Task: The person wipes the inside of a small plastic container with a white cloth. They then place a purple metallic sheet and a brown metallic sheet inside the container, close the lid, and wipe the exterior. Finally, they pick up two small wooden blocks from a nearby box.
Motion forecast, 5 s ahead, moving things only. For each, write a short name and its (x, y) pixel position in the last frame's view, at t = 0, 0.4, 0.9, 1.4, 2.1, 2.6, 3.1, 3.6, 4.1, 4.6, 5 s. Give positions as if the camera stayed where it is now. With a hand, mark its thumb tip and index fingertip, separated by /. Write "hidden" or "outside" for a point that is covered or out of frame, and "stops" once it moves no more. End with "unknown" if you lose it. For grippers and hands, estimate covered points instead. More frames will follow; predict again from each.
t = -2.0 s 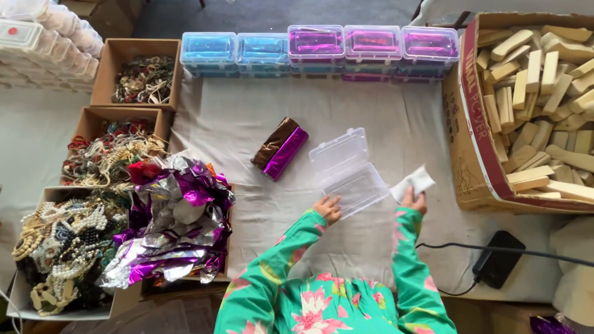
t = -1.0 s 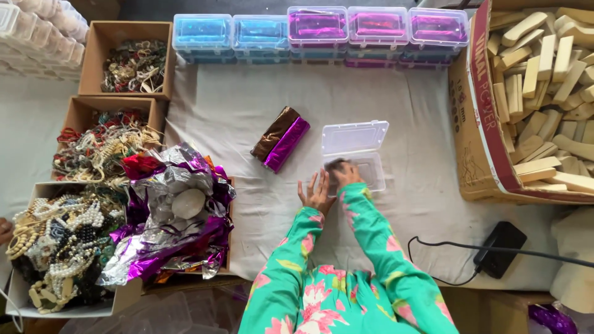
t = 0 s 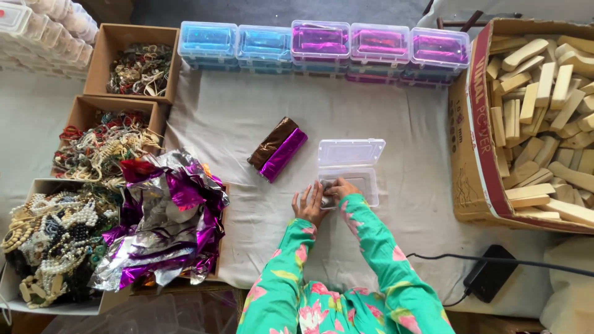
white cloth: (328, 190) (330, 181) (342, 190) (327, 188) (345, 182) (345, 182) (334, 187) (331, 187) (331, 184) (334, 183) (347, 192)
right hand: (327, 194)/(333, 189) (328, 189)/(325, 183) (344, 198)/(341, 193) (326, 190)/(322, 187) (335, 191)/(346, 175) (339, 193)/(345, 187) (323, 210)/(335, 196) (316, 213)/(326, 190) (317, 206)/(325, 185) (333, 199)/(336, 189) (339, 209)/(342, 203)

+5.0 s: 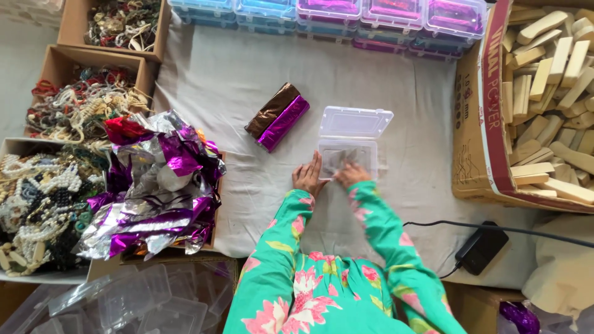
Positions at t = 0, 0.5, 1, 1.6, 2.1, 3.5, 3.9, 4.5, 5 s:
white cloth: (344, 159) (329, 149) (331, 152) (333, 153) (359, 153) (352, 156) (335, 151) (349, 150) (333, 159)
left hand: (330, 179)/(318, 155) (318, 171)/(317, 155) (322, 171)/(319, 156) (325, 174)/(319, 156) (331, 176)/(320, 156) (332, 176)/(323, 158) (327, 175)/(322, 159) (329, 176)/(323, 158) (323, 172)/(321, 156)
right hand: (336, 176)/(339, 170) (310, 172)/(323, 149) (313, 175)/(325, 152) (315, 177)/(320, 155) (334, 167)/(355, 146) (337, 174)/(344, 158) (319, 183)/(325, 157) (333, 159)/(345, 142) (326, 177)/(324, 167)

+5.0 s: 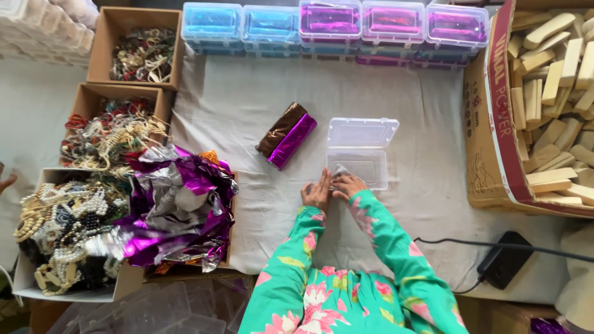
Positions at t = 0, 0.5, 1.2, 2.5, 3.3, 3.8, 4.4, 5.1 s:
white cloth: (341, 173) (337, 171) (343, 161) (344, 165) (339, 180) (361, 173) (344, 164) (347, 162)
right hand: (334, 192)/(332, 181) (328, 185)/(332, 176) (324, 178)/(339, 154) (328, 193)/(331, 176) (332, 198)/(337, 181) (370, 169)/(373, 166) (328, 183)/(334, 173) (328, 183)/(334, 161)

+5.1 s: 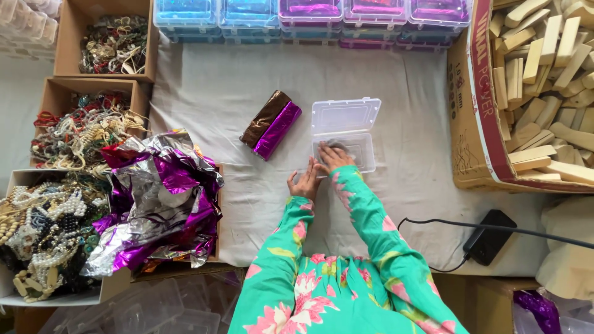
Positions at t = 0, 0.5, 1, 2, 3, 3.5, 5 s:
white cloth: (334, 149) (331, 153) (328, 157) (341, 164) (418, 136) stops
folded purple metallic sheet: (278, 130) (278, 130) (278, 130) (278, 130) (278, 130) (300, 114) (332, 144)
left hand: (321, 177)/(316, 161) (321, 173)/(315, 160) (322, 174)/(316, 159) (321, 174)/(316, 157) (294, 127)/(283, 109) (298, 134)/(286, 110) (328, 148)/(322, 135)
right hand: (316, 172)/(321, 149) (322, 177)/(327, 157) (317, 177)/(320, 165) (343, 176)/(335, 164) (366, 164)/(374, 148) (371, 163)/(374, 148) (344, 138)/(329, 137)

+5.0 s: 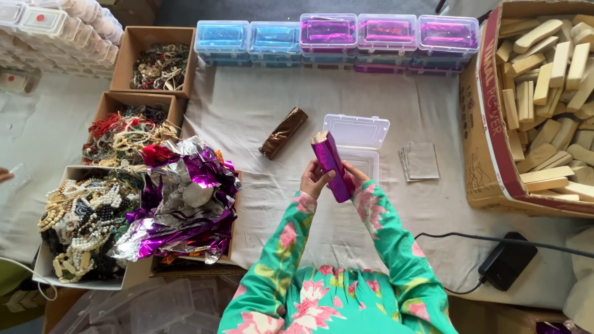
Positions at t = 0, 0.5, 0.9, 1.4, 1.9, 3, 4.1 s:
folded purple metallic sheet: (331, 167) (340, 172) (338, 175) (348, 179) (348, 184) stops
left hand: (331, 171)/(326, 159) (331, 165)/(329, 154) (325, 167)/(327, 163) (344, 183)/(345, 173) (345, 197)/(344, 178) (344, 197)/(342, 178) (322, 175)/(305, 152)
right hand: (348, 163)/(334, 162) (355, 165)/(354, 164) (353, 168)/(354, 168) (352, 173)/(356, 173) (357, 173)/(357, 167) (375, 181)/(369, 165) (350, 198)/(349, 179)

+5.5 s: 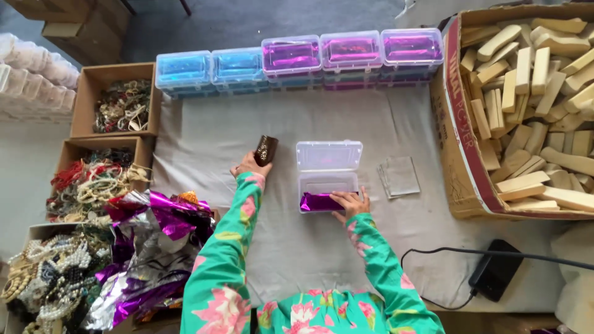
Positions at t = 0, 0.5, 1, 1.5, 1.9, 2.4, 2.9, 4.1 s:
folded brown metallic sheet: (265, 153) (293, 196) (327, 211) (331, 208) (326, 187) (324, 187) (323, 186) (328, 188)
left hand: (270, 166)/(254, 150) (294, 192)/(288, 185) (326, 217)/(319, 198) (315, 200)/(313, 195) (312, 183)/(310, 177) (312, 183)/(306, 178) (310, 182)/(306, 177) (318, 217)/(317, 210)
right hand: (333, 213)/(331, 194) (325, 203)/(327, 194) (343, 203)/(328, 207) (347, 200)/(345, 197) (341, 181)/(340, 174) (333, 182)/(336, 174) (338, 181)/(337, 177) (334, 218)/(332, 212)

